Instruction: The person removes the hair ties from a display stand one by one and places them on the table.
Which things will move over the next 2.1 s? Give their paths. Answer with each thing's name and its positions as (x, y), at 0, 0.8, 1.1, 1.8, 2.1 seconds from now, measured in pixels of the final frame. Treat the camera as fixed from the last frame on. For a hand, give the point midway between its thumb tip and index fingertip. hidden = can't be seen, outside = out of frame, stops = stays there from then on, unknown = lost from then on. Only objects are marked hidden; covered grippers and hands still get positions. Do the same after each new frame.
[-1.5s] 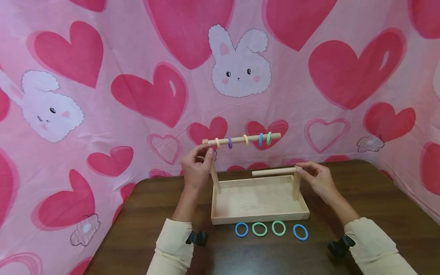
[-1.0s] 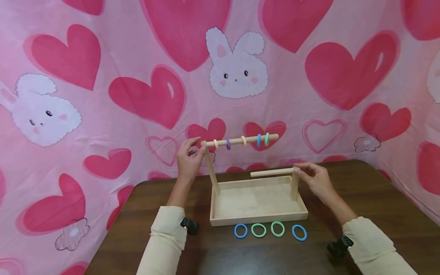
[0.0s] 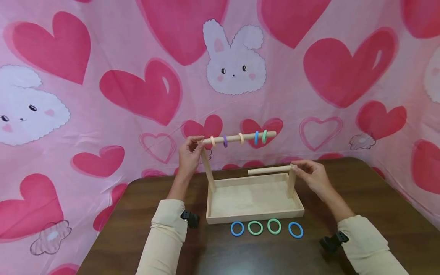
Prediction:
right hand: (293, 167) (277, 148) (273, 145) (263, 140) (263, 139)

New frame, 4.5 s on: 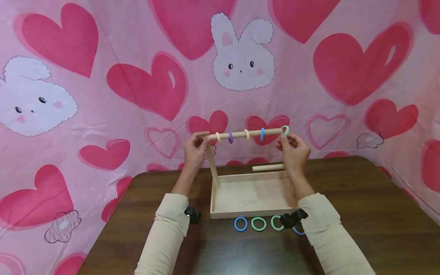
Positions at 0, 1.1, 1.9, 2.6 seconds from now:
green hair tie: (285, 131) (289, 135) (288, 143) (288, 150)
right hand: (283, 133) (290, 138) (291, 147) (291, 154)

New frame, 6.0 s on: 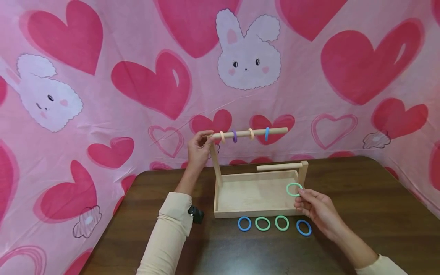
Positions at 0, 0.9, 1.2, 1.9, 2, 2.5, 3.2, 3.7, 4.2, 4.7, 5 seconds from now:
green hair tie: (294, 189) (292, 208) (293, 216) (297, 234) (299, 236) (305, 246) (305, 249) stops
right hand: (300, 193) (299, 212) (299, 220) (305, 239) (307, 241) (314, 252) (314, 254) (317, 251) (308, 233) (297, 217) (294, 213)

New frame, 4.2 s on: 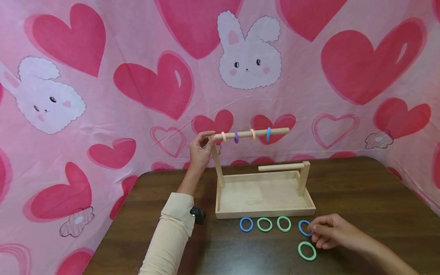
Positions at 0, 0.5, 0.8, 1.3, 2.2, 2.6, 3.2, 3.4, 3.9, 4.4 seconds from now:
right hand: (311, 234) (299, 217) (296, 213) (290, 198) (283, 175) (282, 164) (276, 151) (272, 146) (271, 141) (270, 140)

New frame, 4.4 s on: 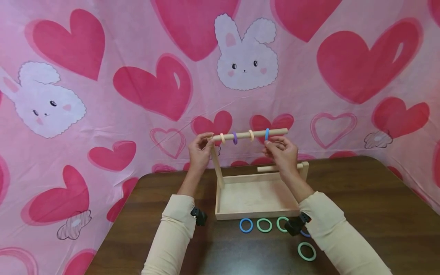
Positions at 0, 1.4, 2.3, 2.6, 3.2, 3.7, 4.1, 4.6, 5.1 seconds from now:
blue hair tie: (267, 135) (270, 133) (274, 133) (277, 132) (281, 132) (283, 131) (284, 132) (288, 133) (289, 135)
right hand: (269, 140) (267, 137) (272, 136) (273, 135) (277, 134) (281, 134) (283, 134) (286, 134) (288, 136)

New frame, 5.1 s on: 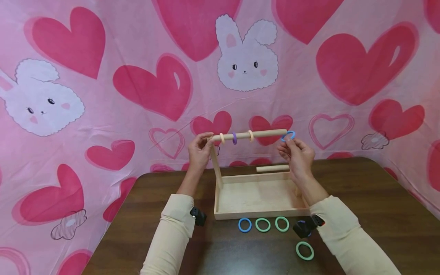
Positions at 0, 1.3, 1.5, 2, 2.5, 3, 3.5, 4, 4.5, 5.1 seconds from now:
blue hair tie: (288, 137) (289, 146) (289, 147) (287, 150) (286, 159) (284, 167) (283, 173) (285, 179) (287, 189) (287, 200)
right hand: (288, 138) (290, 149) (290, 149) (289, 153) (288, 162) (286, 170) (285, 176) (287, 183) (289, 194) (290, 206)

